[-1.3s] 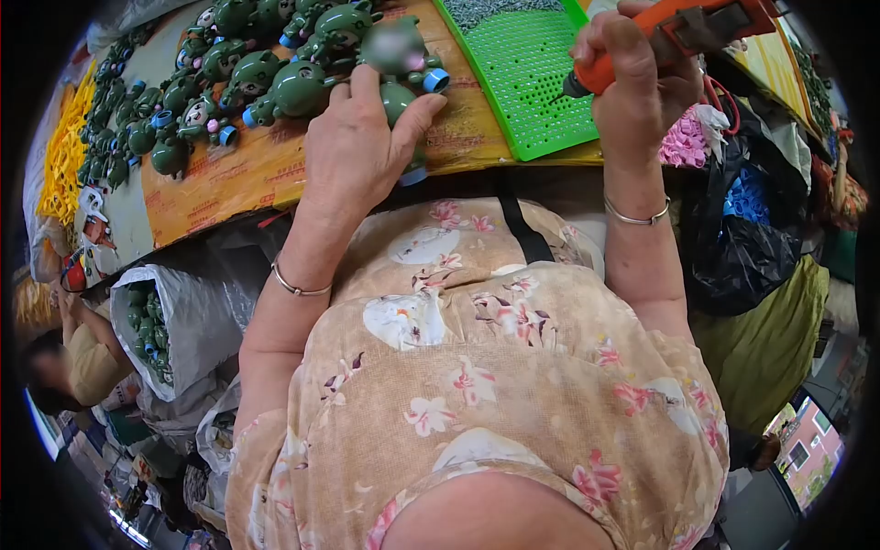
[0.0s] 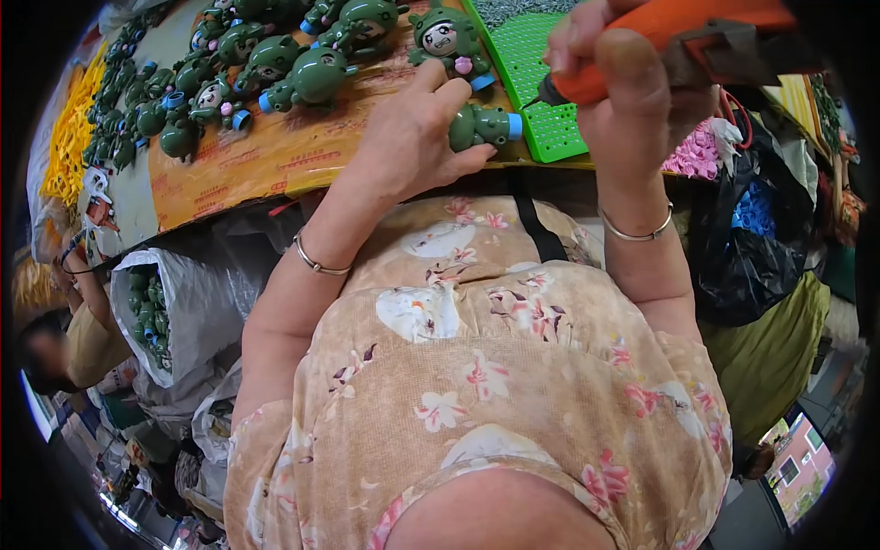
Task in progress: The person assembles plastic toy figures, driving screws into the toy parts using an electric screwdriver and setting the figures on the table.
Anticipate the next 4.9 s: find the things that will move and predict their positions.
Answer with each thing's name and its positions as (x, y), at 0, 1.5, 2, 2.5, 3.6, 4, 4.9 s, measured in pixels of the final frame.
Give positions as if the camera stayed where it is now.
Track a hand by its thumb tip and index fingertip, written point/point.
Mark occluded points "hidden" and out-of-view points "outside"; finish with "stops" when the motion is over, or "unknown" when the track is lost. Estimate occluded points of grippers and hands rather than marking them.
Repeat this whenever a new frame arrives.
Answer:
orange electric screwdriver: (674, 48) (678, 52) (668, 78) (654, 65) (703, 69) (686, 62) (702, 70)
green toy figure with blue cap: (461, 128) (464, 124) (464, 125) (467, 126) (315, 137) stops
green toy figure with blue cap: (450, 44) (450, 44) (450, 44) (450, 44) (460, 69) (453, 128) (464, 124)
left hand: (474, 147)/(466, 94) (473, 145)/(469, 98) (483, 148)/(462, 102) (482, 148)/(460, 106) (465, 93)/(450, 34) (465, 157)/(457, 78) (467, 147)/(462, 100)
right hand: (612, 27)/outside (623, 39)/(633, 20) (589, 87)/(621, 12) (650, 51)/(558, 32) (662, 68)/(659, 36) (634, 64)/(632, 33) (662, 71)/(654, 27)

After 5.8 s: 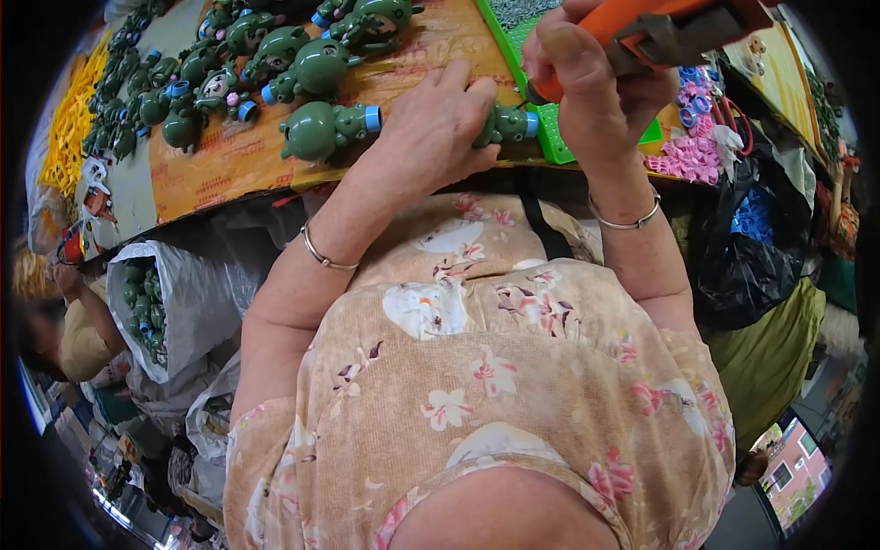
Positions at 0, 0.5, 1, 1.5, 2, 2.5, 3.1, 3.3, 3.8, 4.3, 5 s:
orange electric screwdriver: (646, 30) (692, 57) (693, 63) (692, 80) (670, 74) (704, 69) (688, 64) (690, 68) (713, 78) (669, 47) (699, 66)
left hand: (487, 145)/(484, 98) (483, 149)/(483, 100) (484, 148)/(481, 101) (489, 147)/(476, 107) (493, 147)/(478, 109) (503, 132)/(463, 72) (479, 163)/(504, 94) (491, 159)/(510, 87) (493, 157)/(507, 88) (497, 156)/(507, 96) (495, 155)/(514, 89)
right hand: (547, 28)/outside (647, 43)/(649, 21) (643, 53)/(647, 27) (617, 85)/(638, 19) (632, 59)/(589, 31) (683, 55)/(677, 30) (643, 46)/(649, 29) (643, 51)/(646, 29) (676, 56)/(678, 29) (577, 48)/(607, 19) (667, 56)/(666, 27)

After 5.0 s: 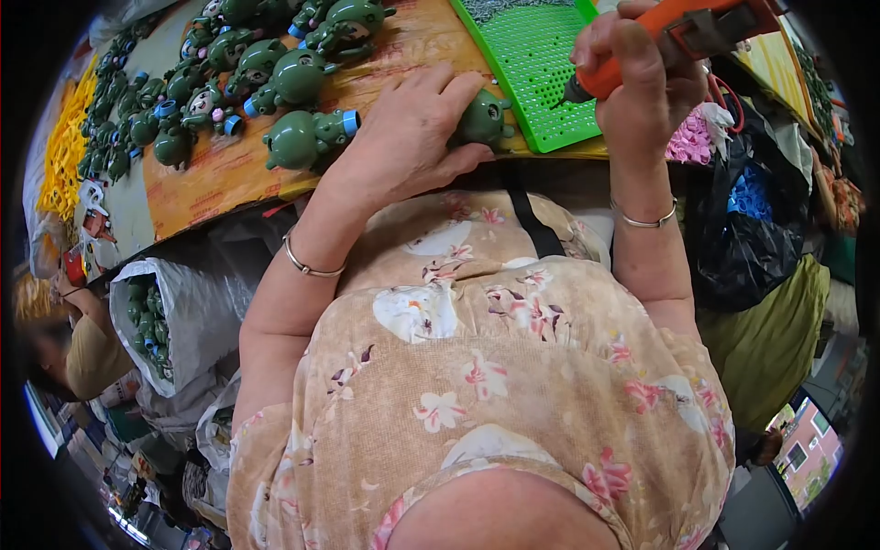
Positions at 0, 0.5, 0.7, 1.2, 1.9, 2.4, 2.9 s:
orange electric screwdriver: (670, 34) (661, 42) (663, 50) (691, 60) (640, 47) (701, 96) (648, 90)
green toy figure with blue cap: (469, 118) (472, 117) (472, 116) (470, 116) (474, 118) (469, 124) (325, 187)
left hand: (475, 149)/(488, 81) (476, 146)/(487, 82) (477, 146)/(486, 82) (475, 145)/(482, 83) (479, 150)/(482, 93) (468, 157)/(475, 83) (340, 220)/(327, 148)
right hand: (632, 27)/(631, 0) (604, 37)/(613, 15) (611, 41)/(618, 19) (650, 51)/(652, 2) (625, 61)/(567, 21) (693, 122)/(646, 31) (613, 110)/(596, 32)

